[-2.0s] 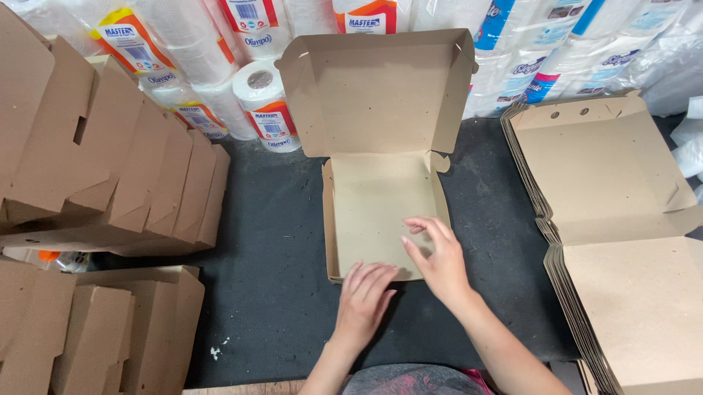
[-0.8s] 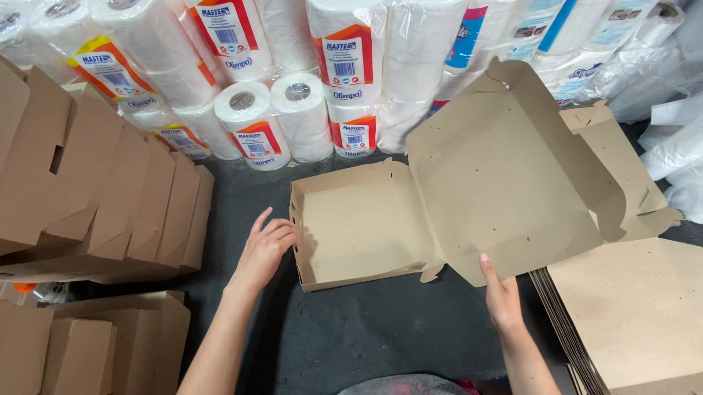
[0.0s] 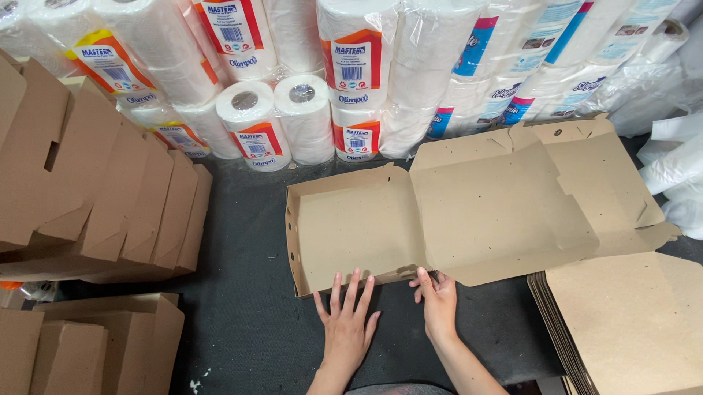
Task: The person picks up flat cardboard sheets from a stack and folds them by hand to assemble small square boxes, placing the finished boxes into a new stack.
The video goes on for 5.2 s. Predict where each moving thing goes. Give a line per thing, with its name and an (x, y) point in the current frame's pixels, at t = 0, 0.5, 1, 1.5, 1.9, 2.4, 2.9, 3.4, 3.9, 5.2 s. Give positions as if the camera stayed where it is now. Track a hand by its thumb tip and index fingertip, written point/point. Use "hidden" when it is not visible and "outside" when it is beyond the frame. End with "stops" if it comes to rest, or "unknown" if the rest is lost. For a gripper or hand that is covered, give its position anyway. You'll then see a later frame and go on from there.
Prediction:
brown cardboard box with hinged lid: (423, 219) (415, 221) (392, 227) (335, 244) (333, 246) (335, 247) (333, 246) (356, 246) (363, 225) (333, 232)
left hand: (379, 312)/(372, 278) (375, 311)/(372, 279) (332, 286)/(331, 279) (291, 316)/(285, 306) (369, 304)/(387, 290) (383, 294)/(389, 286) (384, 296)/(387, 291) (350, 181)/(352, 172) (312, 104)/(345, 124) (337, 283)/(335, 286)
right hand: (420, 267)/(418, 275) (399, 269)/(425, 295) (409, 295)/(410, 296) (477, 297)/(490, 268) (484, 298)/(480, 291) (470, 286)/(467, 286) (454, 283)/(458, 283) (497, 245)/(502, 215) (551, 240)/(560, 200) (396, 277)/(395, 276)

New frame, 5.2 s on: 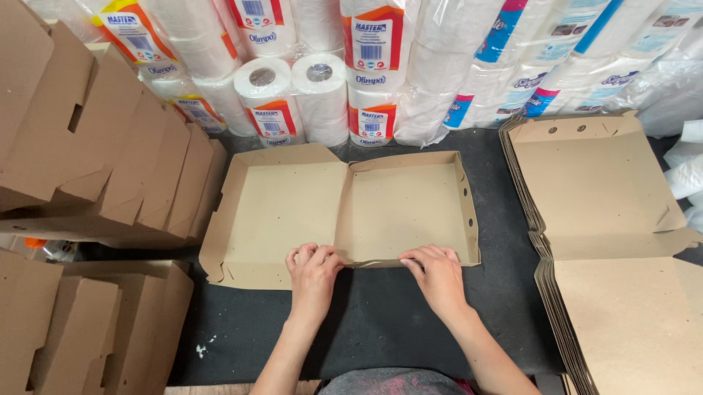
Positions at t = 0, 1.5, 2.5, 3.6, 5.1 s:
brown cardboard box with hinged lid: (343, 214) (402, 218) (406, 212) (376, 213) (398, 241)
left hand: (343, 264)/(340, 266) (327, 277)/(335, 260) (281, 283)/(281, 283) (291, 173)/(261, 136) (379, 183)/(366, 137)
right hand: (402, 263)/(401, 262) (423, 276)/(421, 256) (334, 265)/(334, 265) (477, 218)/(485, 199) (407, 197)/(437, 153)

